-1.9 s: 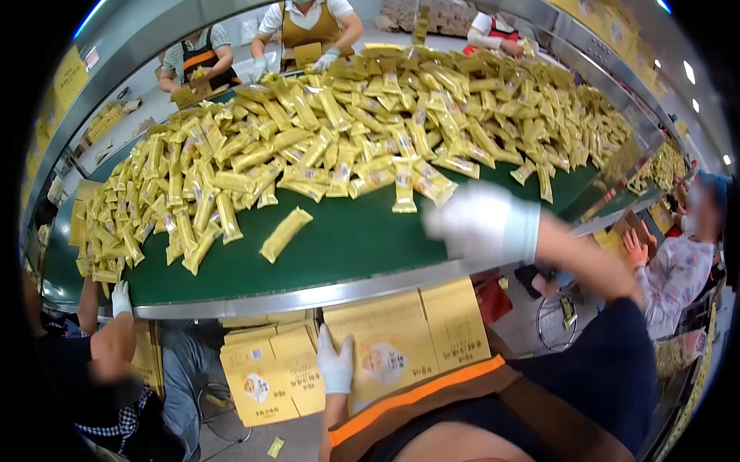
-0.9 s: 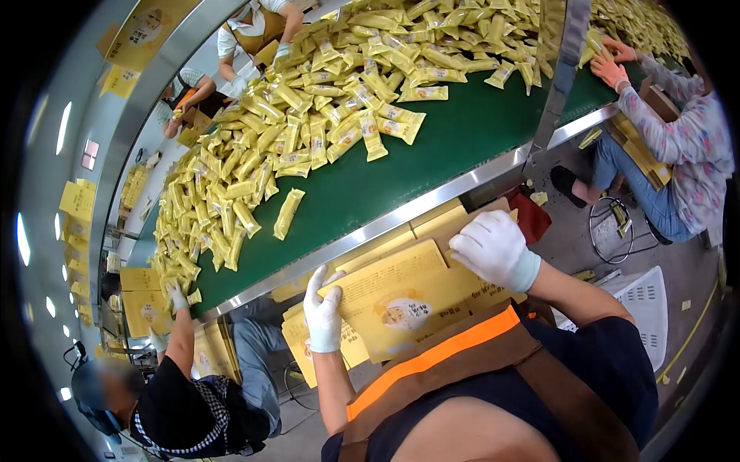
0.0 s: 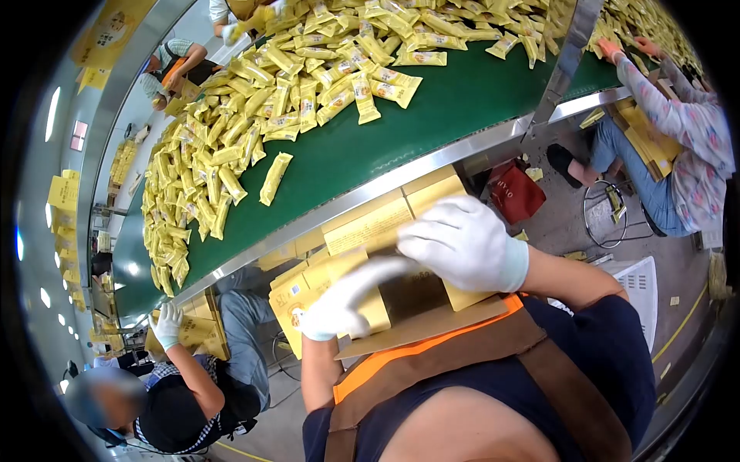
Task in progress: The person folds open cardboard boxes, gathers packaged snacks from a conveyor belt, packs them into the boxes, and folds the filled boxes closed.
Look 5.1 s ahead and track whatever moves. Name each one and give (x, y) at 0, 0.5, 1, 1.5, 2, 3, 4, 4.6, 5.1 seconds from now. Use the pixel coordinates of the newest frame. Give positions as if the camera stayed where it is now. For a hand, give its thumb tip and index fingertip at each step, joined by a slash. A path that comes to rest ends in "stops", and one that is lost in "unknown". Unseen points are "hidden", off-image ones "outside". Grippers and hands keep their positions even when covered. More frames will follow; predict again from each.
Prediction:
yellow cardboard box: (410, 295) (397, 260) (406, 215) (401, 246) stops
bunch of yellow snack packets: hidden hidden hidden hidden hidden (341, 117) (356, 130) (374, 109) (338, 115)
bunch of yellow snack packets: hidden hidden hidden hidden hidden (376, 119) (417, 55) (432, 78) (418, 75)
left hand: (383, 331)/(405, 263) (378, 268)/(351, 214) (396, 281)/(387, 260) (371, 258)/(351, 219) (328, 228)/(296, 206) (342, 129)/(331, 110) (352, 149)/(343, 118) (373, 127)/(369, 93) (349, 130)/(334, 92)
right hand: (426, 259)/(411, 245) (466, 191)/(459, 177) (438, 283)/(428, 264) (405, 269)/(397, 242) (423, 140)/(411, 119) (383, 141)/(389, 121) (410, 55)/(420, 51) (432, 90)/(437, 63) (413, 85)/(415, 65)

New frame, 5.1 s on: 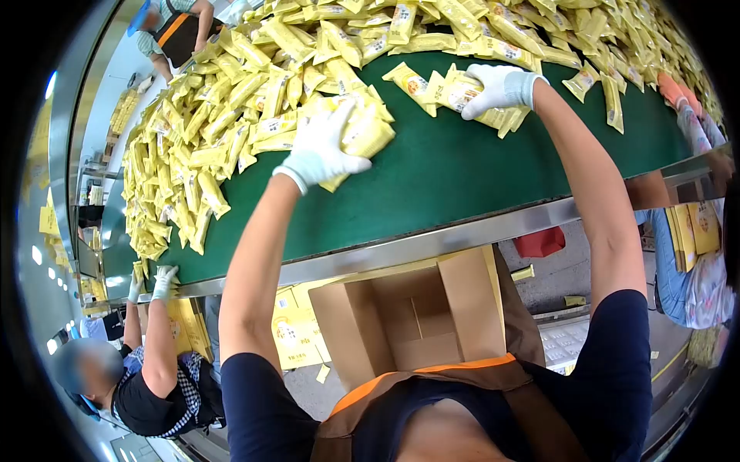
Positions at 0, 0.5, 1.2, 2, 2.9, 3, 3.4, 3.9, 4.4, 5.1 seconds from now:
bunch of yellow snack packets: (353, 133) (366, 150) (382, 190) (404, 318) (401, 303) stops
bunch of yellow snack packets: (474, 98) (473, 138) (475, 164) (404, 360) (418, 342) stops
left hand: (365, 165)/(350, 100) (372, 186)/(365, 123) (385, 227)/(378, 152) (389, 333)/(418, 295) (405, 342)/(433, 308) (338, 262)/(328, 205) (265, 152)/(266, 137) (267, 170)/(252, 152) (330, 173)/(316, 147) (325, 235)/(320, 194)
right hand: (467, 117)/(472, 81) (486, 169)/(477, 118) (490, 199)/(479, 132) (403, 366)/(383, 351) (426, 136)/(417, 117) (489, 8)/(484, 10) (423, 24)/(441, 9) outside (354, 103)/(357, 62) (502, 178)/(488, 146)

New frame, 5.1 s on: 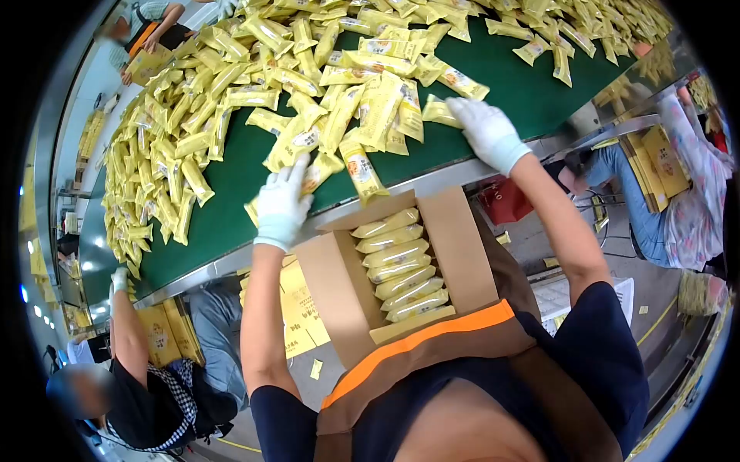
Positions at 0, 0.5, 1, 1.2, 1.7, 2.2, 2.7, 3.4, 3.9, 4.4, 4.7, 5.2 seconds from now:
bunch of yellow snack packets: (298, 185) (276, 183) (267, 179) (268, 180) (274, 188) (360, 118) (314, 183) (307, 193) (328, 159) (324, 154) (233, 188) (410, 244)
bunch of yellow snack packets: (445, 112) (405, 122) (430, 152) (464, 136) (405, 118) (468, 134) (457, 100) (490, 116) (474, 117) (476, 140) (390, 294) (411, 331)
left hand: (311, 197)/(305, 157) (267, 207)/(264, 172) (272, 196)/(247, 174) (266, 196)/(250, 178) (281, 212)/(252, 181) (375, 137)/(347, 106) (326, 213)/(289, 170) (310, 226)/(281, 180) (336, 191)/(311, 139) (329, 192)/(297, 138) (273, 250)/(250, 196) (402, 274)/(420, 239)
right hand: (467, 130)/(451, 103) (426, 119)/(409, 113) (442, 167)/(443, 139) (471, 156)/(461, 118) (392, 129)/(417, 100) (471, 156)/(480, 119) (450, 111)/(461, 84) (495, 142)/(504, 99) (479, 153)/(484, 100) (472, 214)/(438, 144) (404, 298)/(359, 292) (426, 344)/(403, 331)

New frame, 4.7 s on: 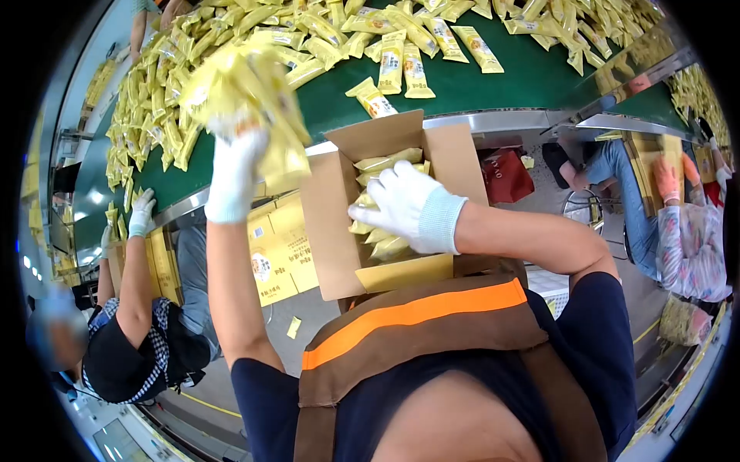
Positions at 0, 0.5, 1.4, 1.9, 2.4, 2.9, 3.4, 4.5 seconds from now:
bunch of yellow snack packets: (249, 104) (410, 191) (388, 194) (388, 194) (388, 194) (388, 194) hidden hidden
bunch of yellow snack packets: (387, 219) (403, 266) (409, 227) (409, 227) (409, 227) hidden hidden hidden
bunch of yellow snack packets: hidden hidden (361, 103) (385, 94) (312, 83) (413, 164) (407, 184) hidden
bunch of yellow snack packets: hidden hidden hidden (452, 44) (443, 61) (401, 255) (412, 256) hidden
left hand: (284, 140)/(270, 98) (401, 207)/(424, 172) (354, 116)/(356, 91) (360, 105)/(374, 86) (329, 96)/(327, 82) (380, 176)/(400, 132) (373, 191)/(384, 152) (339, 208)/(318, 188)
right hand: (402, 225)/(358, 211) (417, 283)/(394, 266) (417, 69)/(402, 50) (467, 51)/(444, 33) (453, 78)/(434, 38) (422, 264)/(400, 248) (447, 186)/(443, 184) unknown

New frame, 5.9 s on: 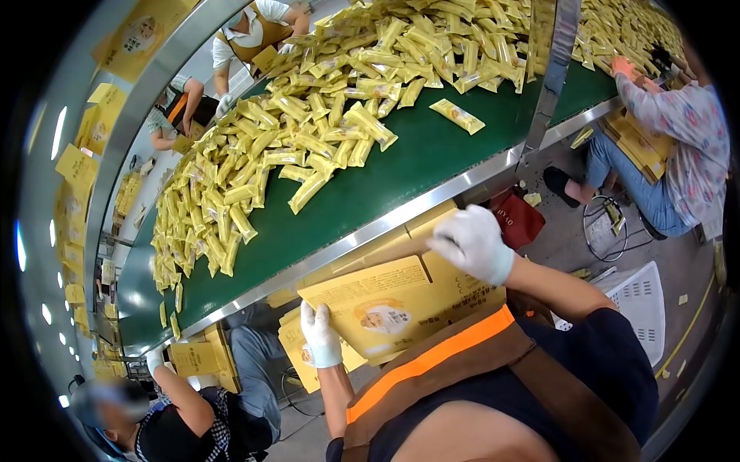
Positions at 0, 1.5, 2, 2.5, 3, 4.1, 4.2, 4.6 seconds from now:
yellow cardboard box: (399, 295) (384, 288) (355, 293) (370, 289) (393, 289) (393, 281) stops
left hand: (319, 305)/(309, 284) (322, 275)/(332, 255) (327, 280)/(320, 259) (328, 294)/(316, 270) (355, 292)/(336, 273) (305, 206)/(293, 191) (329, 201)/(321, 183) (339, 216)/(345, 201)
right hand: (433, 243)/(440, 237) (462, 271)/(445, 264) (381, 342)/(374, 327) (393, 315)/(388, 285) (420, 253)/(413, 224) (377, 93)/(374, 83) (384, 79)/(388, 69) (432, 123)/(414, 121)

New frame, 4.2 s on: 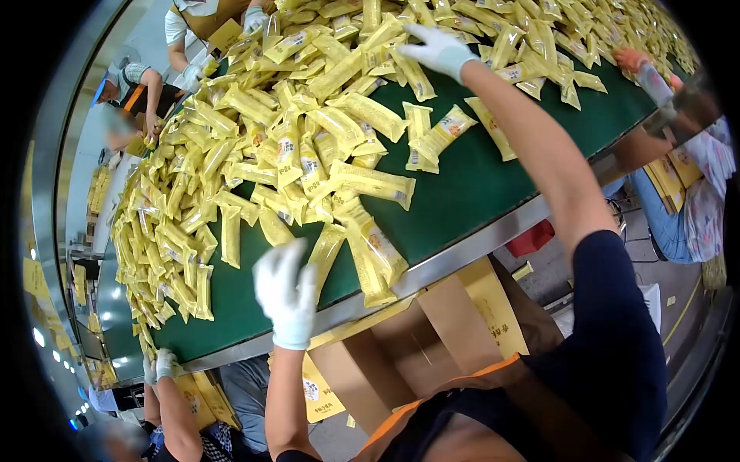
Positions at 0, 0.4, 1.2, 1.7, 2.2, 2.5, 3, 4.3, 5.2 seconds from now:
bunch of yellow snack packets: hidden (339, 269) (335, 250) (308, 274) (290, 266) (303, 278) (307, 281) (306, 260) (246, 388)
bunch of yellow snack packets: hidden (459, 150) (471, 121) (482, 165) (413, 174) (424, 172) (403, 210) (444, 200) (405, 376)
left hand: (320, 271)/(305, 243) (334, 283)/(342, 262) (337, 274)/(320, 230) (327, 283)/(310, 255) (303, 290)/(277, 264) (312, 303)/(283, 273) (315, 304)/(281, 263) (328, 288)/(273, 253) (203, 403)/(225, 356)
right hand: (392, 63)/(395, 48) (466, 142)/(439, 134) (477, 129)/(484, 116) (487, 182)/(490, 147) (392, 165)/(415, 148) (431, 208)/(435, 157) (386, 226)/(386, 201) (457, 229)/(454, 174) (413, 399)/(380, 357)

